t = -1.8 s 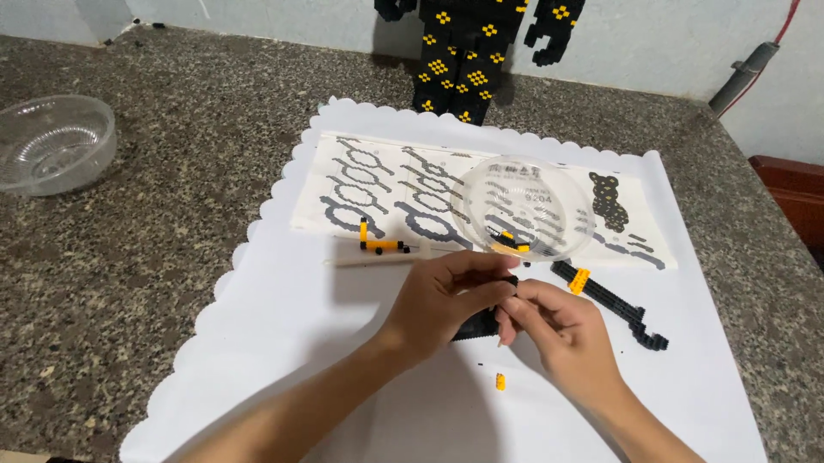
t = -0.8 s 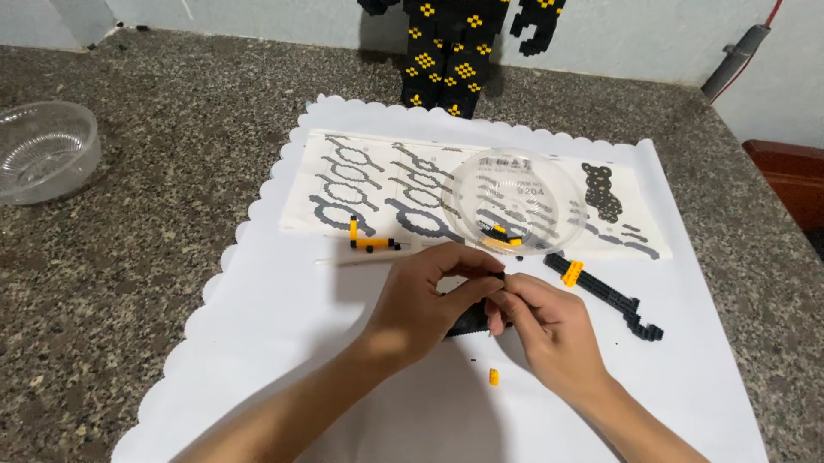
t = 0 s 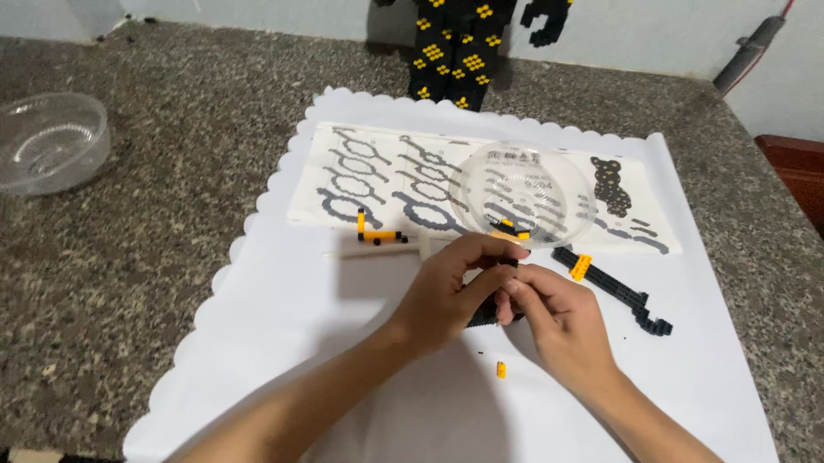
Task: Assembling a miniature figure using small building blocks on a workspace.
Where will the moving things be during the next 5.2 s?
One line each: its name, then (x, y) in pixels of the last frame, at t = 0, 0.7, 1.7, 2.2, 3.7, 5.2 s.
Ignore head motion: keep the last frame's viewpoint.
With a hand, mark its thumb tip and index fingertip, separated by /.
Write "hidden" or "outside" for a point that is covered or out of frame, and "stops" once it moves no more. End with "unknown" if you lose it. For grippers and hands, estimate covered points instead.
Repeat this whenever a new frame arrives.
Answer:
left hand: (509, 267)/(520, 251) (516, 298)/(529, 284) (512, 280)/(516, 256) (514, 280)/(522, 267) (472, 299)/(489, 293) (467, 310)/(476, 309)
right hand: (513, 278)/(504, 312) (521, 296)/(500, 294) (506, 301)/(512, 272) (517, 289)/(520, 273) (513, 330)/(491, 272) (485, 350)/(484, 296)

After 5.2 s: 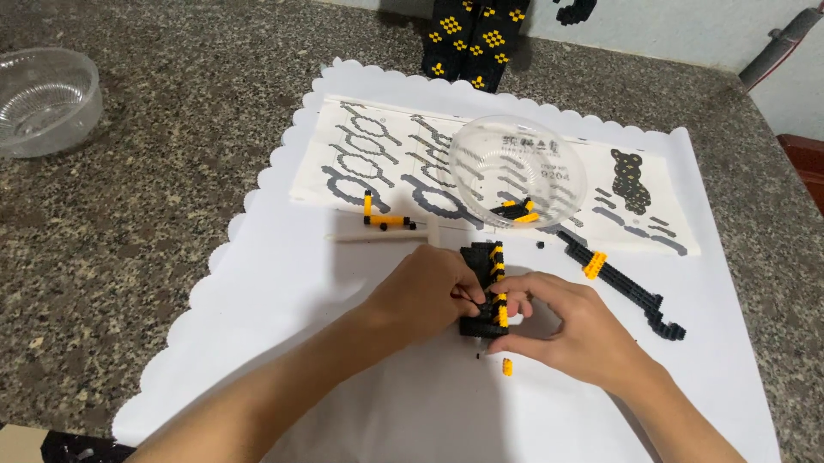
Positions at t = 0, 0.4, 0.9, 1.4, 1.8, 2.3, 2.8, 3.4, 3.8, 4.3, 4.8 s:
black block assembly with yellow stripes: (485, 289) (485, 290) (484, 290) (484, 290) (487, 291) (484, 291) (484, 291) (487, 290) (499, 284) stops
left hand: (471, 305)/(480, 304) (468, 309)/(477, 306) (468, 313)/(474, 304) (457, 303)/(471, 315) (472, 302)/(465, 319) (467, 305)/(462, 314) (470, 304)/(465, 310) (471, 307)/(472, 307) (476, 298)/(484, 301) (489, 299)/(488, 295) (490, 300)/(492, 295)
right hand: (489, 348)/(490, 292) (485, 354)/(491, 299) (486, 353)/(491, 299) (486, 353)/(491, 300) (486, 350)/(493, 296) (485, 352)/(493, 296) (486, 352)/(493, 295) (479, 360)/(493, 241) (484, 355)/(510, 227) (512, 284)/(504, 234) (525, 285)/(522, 249)

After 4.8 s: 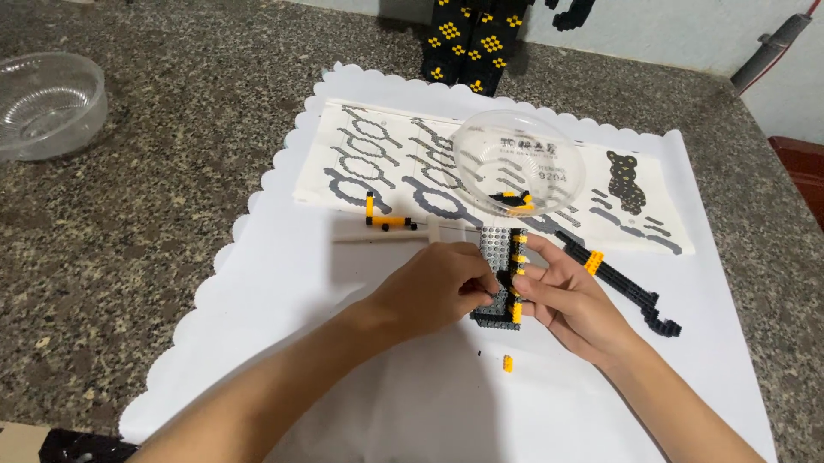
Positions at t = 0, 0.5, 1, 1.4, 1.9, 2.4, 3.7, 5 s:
black block assembly with yellow stripes: (501, 278) (500, 277) (501, 275) (498, 273) (489, 279) (469, 293) (487, 307) (489, 303)
small white plastic hammer: (389, 235) (389, 235) (389, 235) (389, 235) (389, 240) (460, 216) (494, 289) (376, 238)
left hand: (490, 297)/(491, 293) (489, 297)/(489, 296) (489, 296)/(489, 297) (488, 289)/(490, 293) (435, 241)/(438, 232) (454, 219)/(472, 225) (486, 293)/(487, 289) (491, 307)/(493, 269)
right hand: (524, 283)/(520, 248) (524, 285)/(518, 247) (517, 284)/(508, 241) (509, 280)/(502, 238) (497, 307)/(513, 236) (499, 328)/(492, 323) (488, 339)/(499, 299) (535, 255)/(521, 242)

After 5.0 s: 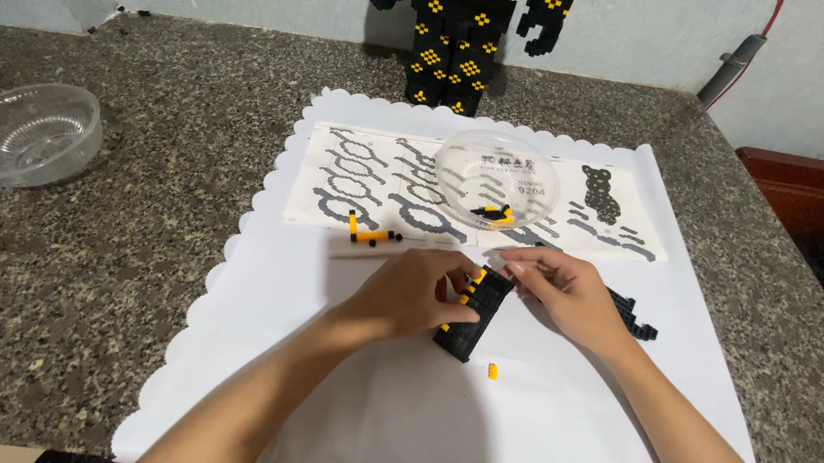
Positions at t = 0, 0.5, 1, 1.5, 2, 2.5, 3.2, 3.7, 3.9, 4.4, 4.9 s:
long black hooked block piece with yellow band: (622, 307) (622, 307) (622, 307) (622, 307) (622, 307) (613, 257) (588, 263) (566, 262) (558, 264) (556, 269) (563, 271)
left hand: (473, 317)/(475, 280) (457, 292)/(464, 281) (445, 262)/(461, 255) (445, 264)/(455, 255) (445, 265)/(453, 254) (445, 267)/(451, 256) (446, 267)/(452, 259) (448, 263)/(454, 257) (449, 263)/(455, 257) (447, 262)/(455, 258) (488, 276)/(495, 258)
right hand: (515, 265)/(502, 254) (510, 272)/(497, 258) (520, 269)/(513, 255) (557, 253)/(550, 233) (550, 257)/(544, 238) (544, 268)/(546, 240) (555, 251)/(542, 236) (557, 249)/(546, 234) (551, 252)/(542, 236) (542, 258)/(535, 244) (541, 265)/(532, 243)

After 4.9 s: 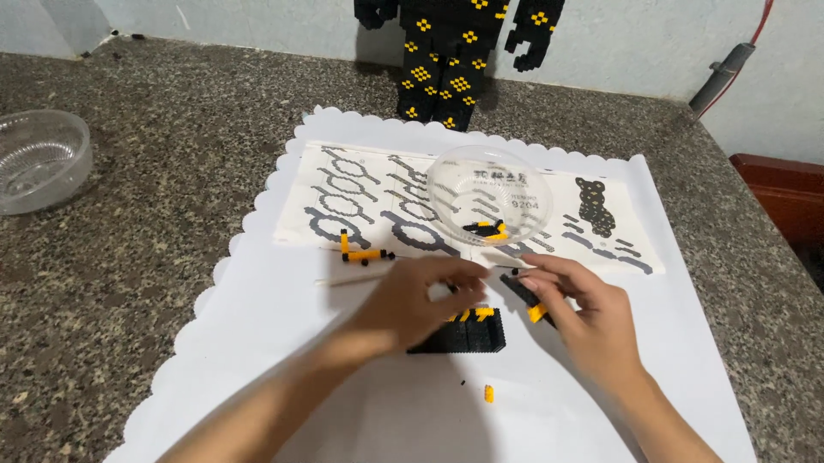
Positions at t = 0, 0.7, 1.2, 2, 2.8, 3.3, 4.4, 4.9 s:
long black hooked block piece with yellow band: (545, 316) (523, 294) (553, 261) (576, 286) (571, 289) (569, 283) (605, 275) (629, 237)
left hand: (482, 297)/(489, 277) (458, 264)/(461, 259) (458, 258)/(465, 254) (478, 278)/(497, 274) (490, 301)/(484, 291) (481, 301)/(483, 298) (475, 288)/(489, 273) (467, 276)/(481, 253)
right hand: (536, 283)/(526, 260) (565, 260)/(561, 240) (611, 271)/(538, 239) (534, 288)/(520, 301) (522, 296)/(510, 307) (515, 298)/(508, 306) (527, 280)/(520, 266) (570, 247)/(565, 261)

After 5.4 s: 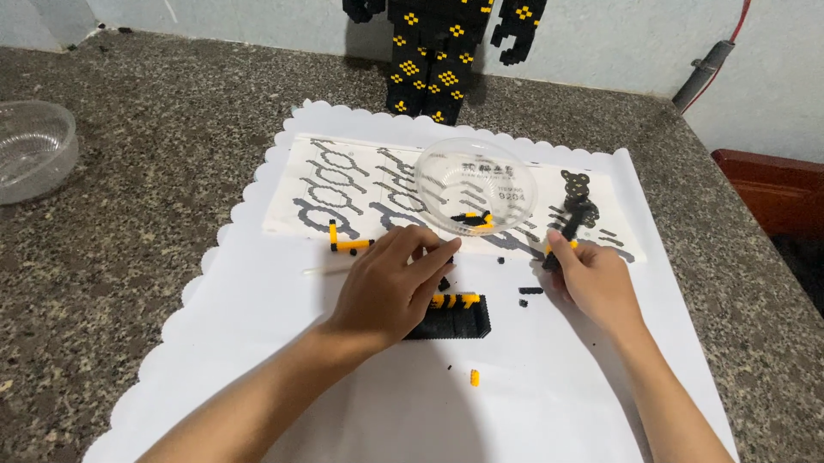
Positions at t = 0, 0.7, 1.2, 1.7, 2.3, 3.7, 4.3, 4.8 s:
black block assembly with yellow stripes: (447, 318) (447, 318) (449, 317) (453, 311) (459, 331) (455, 315) stops
long black hooked block piece with yellow band: (570, 231) (544, 240) stops
left hand: (444, 262)/(458, 247) (441, 264)/(458, 250) (445, 267)/(456, 260) (448, 264)/(455, 255) (455, 277)/(466, 270) (450, 274)/(454, 276) (417, 262)/(426, 257) (423, 263)/(431, 258)
right hand: (552, 235)/(554, 286) (478, 349)/(468, 273) (476, 348)/(466, 294) (482, 345)/(478, 297) (473, 376)/(460, 324) (496, 353)/(475, 273) (530, 280)/(517, 265) (539, 268)/(529, 243)

